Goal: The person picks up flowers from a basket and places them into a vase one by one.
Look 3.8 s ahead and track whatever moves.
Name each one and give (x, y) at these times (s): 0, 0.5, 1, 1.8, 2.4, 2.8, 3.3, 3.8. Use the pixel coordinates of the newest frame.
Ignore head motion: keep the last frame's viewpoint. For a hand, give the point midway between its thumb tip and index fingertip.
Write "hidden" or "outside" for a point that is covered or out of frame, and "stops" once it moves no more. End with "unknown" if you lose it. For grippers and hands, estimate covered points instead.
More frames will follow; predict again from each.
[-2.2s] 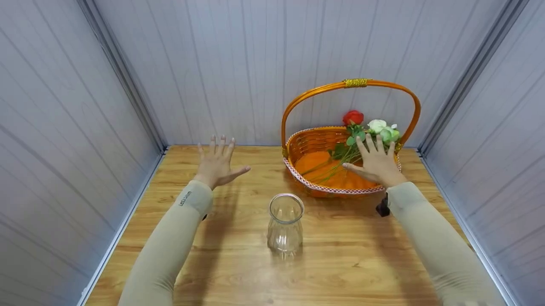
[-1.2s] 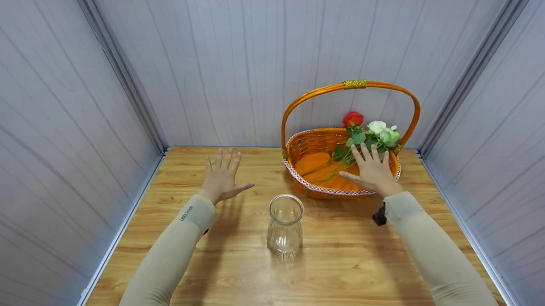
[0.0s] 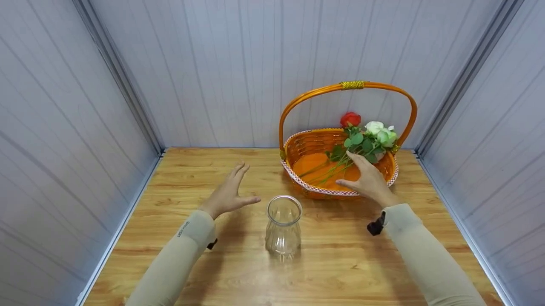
left hand: (253, 180) (259, 193) (266, 208) (273, 223) (274, 228) (275, 229) (274, 231) (270, 225)
right hand: (338, 166) (334, 171) (329, 175) (320, 183) (313, 186) (309, 187) stops

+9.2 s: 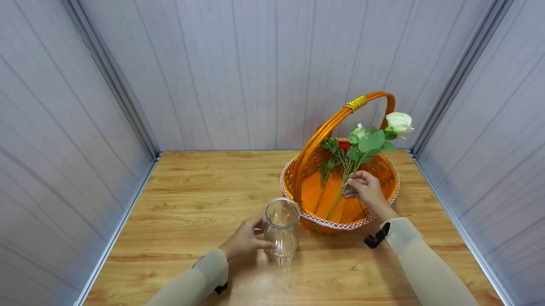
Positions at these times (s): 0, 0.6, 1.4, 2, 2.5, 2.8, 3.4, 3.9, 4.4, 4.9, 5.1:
cream white rose: (366, 154) (372, 150) (368, 140) (347, 136) (329, 145) (318, 149) (289, 160) (280, 171) (277, 186) (274, 189) (274, 189)
right hand: (346, 177) (347, 174) (334, 169) (314, 172) (300, 182) (293, 188) (283, 198) (278, 206) (278, 206) (294, 205) (304, 202)

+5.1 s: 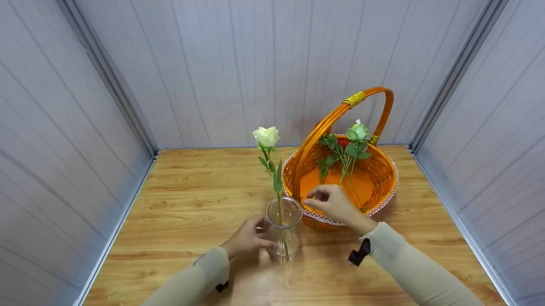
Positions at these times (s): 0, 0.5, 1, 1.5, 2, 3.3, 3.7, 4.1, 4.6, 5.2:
light green rose: (354, 157) (354, 157) (354, 157) (354, 157) (354, 157) (354, 156) (356, 155) (361, 154) (368, 155) (368, 153)
right hand: (303, 199) (328, 192) (345, 185) (351, 182) (350, 175) (347, 169) (349, 166) (353, 163) stops

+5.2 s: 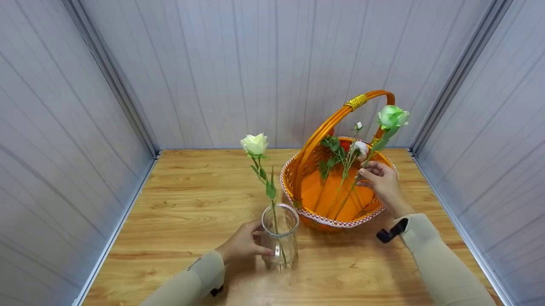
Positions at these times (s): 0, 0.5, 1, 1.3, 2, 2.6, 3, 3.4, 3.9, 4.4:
light green rose: (370, 155) (372, 148) (371, 145) (368, 144) (355, 140) (324, 151) (304, 166) (288, 180) (284, 187) (277, 191)
right hand: (358, 166) (359, 160) (357, 157) (354, 157) (339, 153) (311, 167) (294, 181) (284, 191) (282, 197) (287, 200)

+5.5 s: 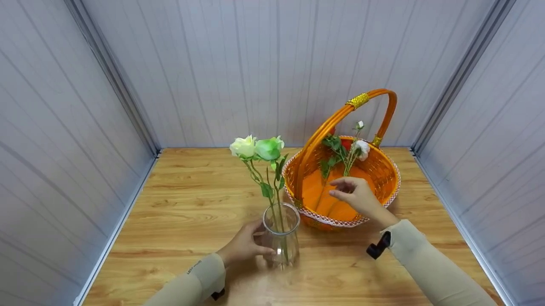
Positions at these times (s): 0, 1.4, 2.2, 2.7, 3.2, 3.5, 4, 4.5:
red rose: (338, 148) (338, 148) (338, 148) (338, 148) (339, 148) (339, 147) (341, 142) (347, 134)
right hand: (326, 187) (349, 175) (347, 177) (345, 179) (347, 178) (351, 175) (354, 170) (360, 162)

